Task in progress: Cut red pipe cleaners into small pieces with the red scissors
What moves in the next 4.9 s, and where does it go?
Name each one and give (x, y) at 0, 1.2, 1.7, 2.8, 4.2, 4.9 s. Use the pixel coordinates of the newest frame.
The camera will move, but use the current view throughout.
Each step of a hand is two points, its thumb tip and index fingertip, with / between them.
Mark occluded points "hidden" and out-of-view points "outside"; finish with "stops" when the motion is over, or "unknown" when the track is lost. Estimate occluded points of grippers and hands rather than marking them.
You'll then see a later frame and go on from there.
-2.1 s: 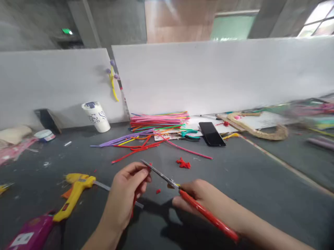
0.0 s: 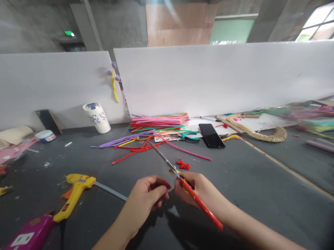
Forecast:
red-handled scissors: (183, 181) (188, 188) (184, 197) (183, 198) (187, 182) (183, 196)
short red pipe cleaner: (168, 187) (155, 172) (154, 170) (154, 171) (175, 193) (153, 170)
left hand: (169, 186)/(170, 187) (154, 174)/(153, 177) (153, 172)/(153, 175) (153, 173)/(154, 177) (177, 195)/(177, 199) (152, 172)/(152, 176)
right hand: (181, 192)/(184, 195) (177, 193)/(190, 200) (174, 205)/(191, 211) (173, 206)/(192, 216) (182, 192)/(184, 194) (175, 209)/(190, 213)

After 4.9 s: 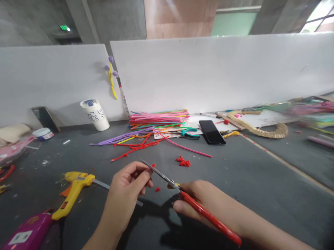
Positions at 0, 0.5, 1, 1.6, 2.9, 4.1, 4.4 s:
red-handled scissors: (183, 194) (182, 195) (181, 196) (184, 180) (185, 193) (183, 195) (183, 195)
short red pipe cleaner: (152, 167) (154, 168) (154, 170) (170, 188) (150, 169) (154, 169) (154, 168)
left hand: (152, 169)/(151, 174) (154, 172)/(153, 177) (155, 171)/(154, 176) (171, 187)/(169, 180) (151, 169)/(149, 176) (152, 172)/(153, 176) (153, 171)/(153, 176)
right hand: (175, 207)/(190, 210) (174, 206)/(189, 210) (172, 203)/(192, 216) (180, 189)/(185, 196) (175, 202)/(188, 207) (174, 204)/(188, 210) (173, 203)/(190, 212)

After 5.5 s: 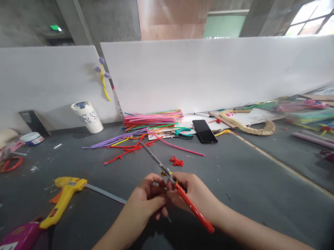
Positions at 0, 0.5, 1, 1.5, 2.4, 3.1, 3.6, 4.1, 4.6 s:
red-handled scissors: (176, 185) (179, 181) (181, 181) (177, 189) (175, 195) (174, 191) (177, 189) (181, 186) (177, 195)
short red pipe cleaner: (165, 194) (166, 192) (166, 189) (143, 169) (147, 170) (146, 173) (166, 194) (167, 190) (145, 170)
left hand: (169, 199)/(165, 188) (170, 191)/(164, 185) (165, 187)/(163, 192) (142, 171)/(141, 174) (146, 174)/(146, 177) (147, 172)/(148, 176) (169, 189)/(165, 187) (167, 189)/(165, 198) (145, 173)/(144, 179)
right hand: (173, 196)/(172, 195) (174, 194)/(174, 194) (174, 189)/(177, 193) (167, 200)/(182, 202) (164, 206)/(182, 210) (164, 198)/(183, 206) (175, 201)/(171, 197) (175, 193)/(175, 194) (167, 206)/(177, 205)

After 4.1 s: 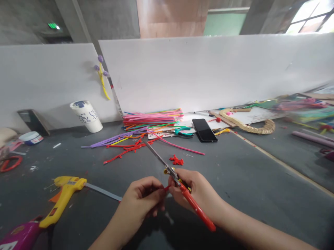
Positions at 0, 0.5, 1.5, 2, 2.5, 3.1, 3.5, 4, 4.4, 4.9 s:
red-handled scissors: (181, 185) (176, 193) (175, 193) (175, 194) (175, 194) (180, 186) (180, 184) (176, 193) stops
short red pipe cleaner: (166, 189) (145, 169) (147, 169) (148, 169) (147, 175) (168, 193) (162, 184) (146, 168) stops
left hand: (167, 188)/(164, 197) (144, 172)/(144, 178) (147, 173)/(147, 177) (148, 173)/(148, 177) (148, 172)/(147, 182) (170, 192)/(166, 192) (161, 182)/(160, 189) (145, 171)/(145, 175) stops
right hand: (174, 192)/(175, 193) (167, 205)/(176, 204) (167, 205)/(180, 207) (166, 205)/(179, 208) (165, 201)/(183, 214) (176, 195)/(175, 195) (171, 190)/(176, 192) (167, 202)/(180, 205) (167, 202)/(179, 207) (167, 206)/(179, 207)

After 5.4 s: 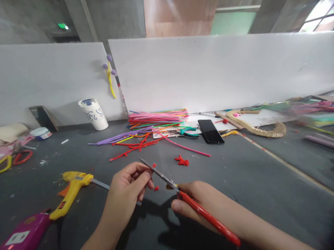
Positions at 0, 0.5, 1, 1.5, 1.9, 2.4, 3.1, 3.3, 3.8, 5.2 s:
red-handled scissors: (182, 194) (182, 196) (181, 192) (186, 190) (187, 183) (184, 190) (183, 191) (182, 192) (182, 193) (182, 189)
short red pipe cleaner: (153, 167) (154, 168) (153, 173) (174, 194) (168, 182) (149, 167) (152, 166) (153, 167) (153, 167) (172, 190)
left hand: (153, 170)/(152, 174) (155, 171)/(153, 176) (154, 170)/(153, 180) (178, 193)/(172, 192) (168, 181)/(165, 186) (149, 167)/(148, 171) (151, 169)/(150, 171) (151, 169)/(151, 173) (152, 170)/(151, 174) (175, 188)/(168, 187)
right hand: (173, 205)/(186, 210) (171, 202)/(188, 213) (174, 200)/(190, 208) (183, 201)/(180, 199) (176, 190)/(184, 193) (175, 202)/(192, 204) (174, 204)/(189, 205) (172, 204)/(188, 206) (171, 205)/(189, 207) (178, 199)/(176, 197)

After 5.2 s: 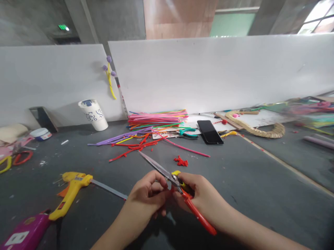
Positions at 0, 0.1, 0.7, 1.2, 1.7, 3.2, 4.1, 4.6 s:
red-handled scissors: (180, 190) (183, 189) (188, 175) (179, 188) (181, 189) (180, 194) (179, 193) (184, 189)
short red pipe cleaner: (171, 191) (171, 192) (155, 170) (145, 168) (146, 166) (152, 169) (150, 172) (172, 192)
left hand: (173, 189)/(167, 188) (172, 189)/(165, 189) (154, 171)/(154, 176) (146, 166)/(146, 169) (145, 167)/(145, 171) (151, 171)/(149, 175) (150, 170)/(150, 177) (176, 191)/(171, 189)
right hand: (177, 199)/(175, 198) (178, 199)/(175, 197) (176, 183)/(190, 194) (170, 196)/(186, 200) (170, 198)/(186, 204) (170, 206)/(186, 211) (170, 199)/(188, 210) (183, 198)/(179, 196)

